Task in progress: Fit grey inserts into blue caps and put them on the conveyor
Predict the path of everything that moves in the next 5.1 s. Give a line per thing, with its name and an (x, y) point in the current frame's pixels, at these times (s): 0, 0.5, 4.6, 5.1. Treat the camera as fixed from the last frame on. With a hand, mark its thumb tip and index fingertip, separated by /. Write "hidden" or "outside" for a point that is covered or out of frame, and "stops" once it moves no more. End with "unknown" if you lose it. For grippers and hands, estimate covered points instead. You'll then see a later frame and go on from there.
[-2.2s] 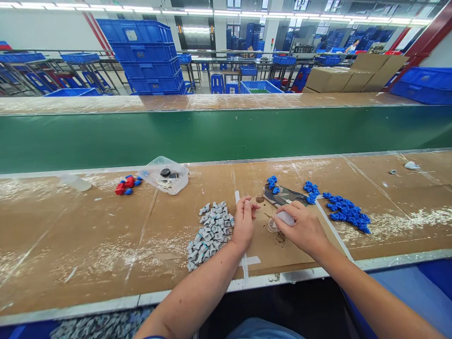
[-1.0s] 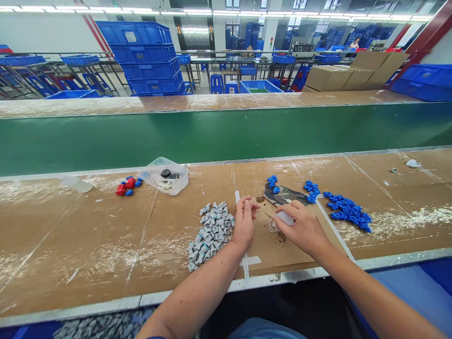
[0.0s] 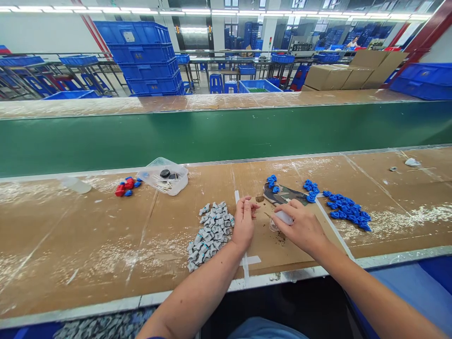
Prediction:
small translucent squeeze bottle: (284, 218) (297, 218) (318, 170) (318, 170)
right hand: (275, 215)/(274, 214) (293, 209)/(294, 212) outside (442, 246)/(445, 211)

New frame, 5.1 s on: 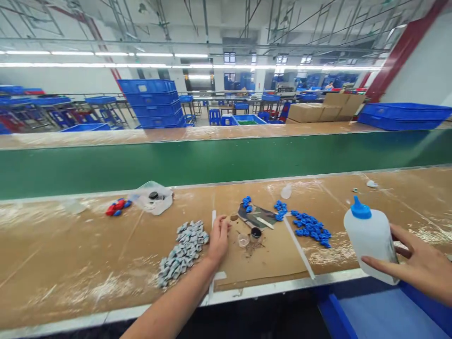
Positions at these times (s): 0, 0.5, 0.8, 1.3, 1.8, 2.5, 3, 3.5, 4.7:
large white bottle with blue nozzle: (371, 242) (298, 259) (290, 260) (281, 249) (276, 237) (274, 227) (273, 223) (271, 223) (268, 217)
right hand: (362, 255)/(366, 224) (310, 274)/(295, 246) (305, 274)/(291, 253) (299, 253)/(283, 239) (293, 238)/(274, 226) (276, 223)/(263, 223) (274, 220)/(262, 221) (266, 221)/(259, 222) (264, 221)/(254, 217)

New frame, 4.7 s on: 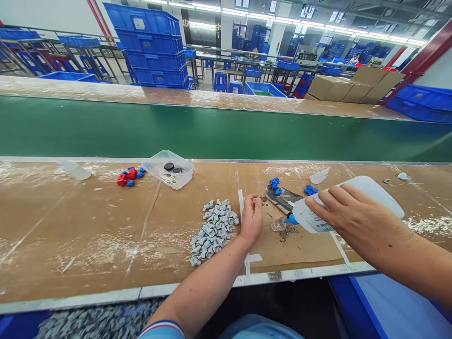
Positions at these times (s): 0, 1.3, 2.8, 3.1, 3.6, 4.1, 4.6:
large white bottle with blue nozzle: (340, 206) (340, 197) (346, 194) (351, 192) (358, 193) stops
left hand: (258, 199)/(258, 197) (311, 226)/(307, 195) (313, 216)/(312, 197) (314, 215)/(314, 197) (320, 216)/(315, 196) (321, 215)/(316, 196) (316, 215)/(316, 197)
right hand: (332, 210)/(315, 204) (318, 211)/(305, 205) (317, 214)/(302, 200) (322, 214)/(303, 199) (325, 213)/(305, 200) stops

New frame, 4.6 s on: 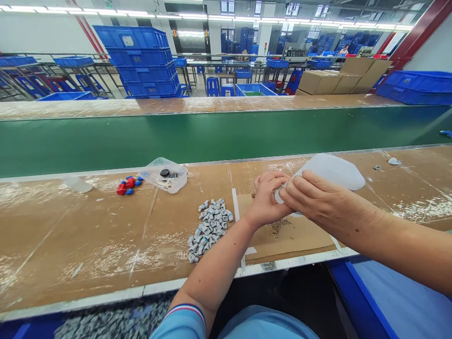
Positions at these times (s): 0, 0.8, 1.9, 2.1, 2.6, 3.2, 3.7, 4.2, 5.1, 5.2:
small translucent squeeze bottle: hidden (307, 168) (307, 168) (307, 168) (307, 168) (307, 168) (308, 169) (328, 175) (318, 215) (318, 217)
large white bottle with blue nozzle: (321, 180) (323, 211) outside outside outside (447, 172) stops
left hand: (298, 204)/(295, 188) (265, 187)/(261, 179) (253, 186)/(246, 189) unknown
right hand: (303, 201)/(286, 194) (329, 209)/(309, 199) outside outside unknown

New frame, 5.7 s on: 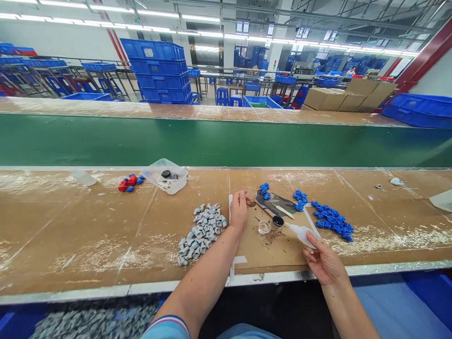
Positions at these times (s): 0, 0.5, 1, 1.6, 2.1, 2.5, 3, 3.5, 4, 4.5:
small translucent squeeze bottle: (302, 234) (294, 230) (279, 224) (279, 223) (277, 222) stops
right hand: (305, 234)/(305, 233) (290, 227)/(291, 228) (273, 223)/(275, 224) (273, 222)/(273, 222) (272, 221)/(273, 220) (271, 221)/(271, 220) (271, 222)/(269, 219) stops

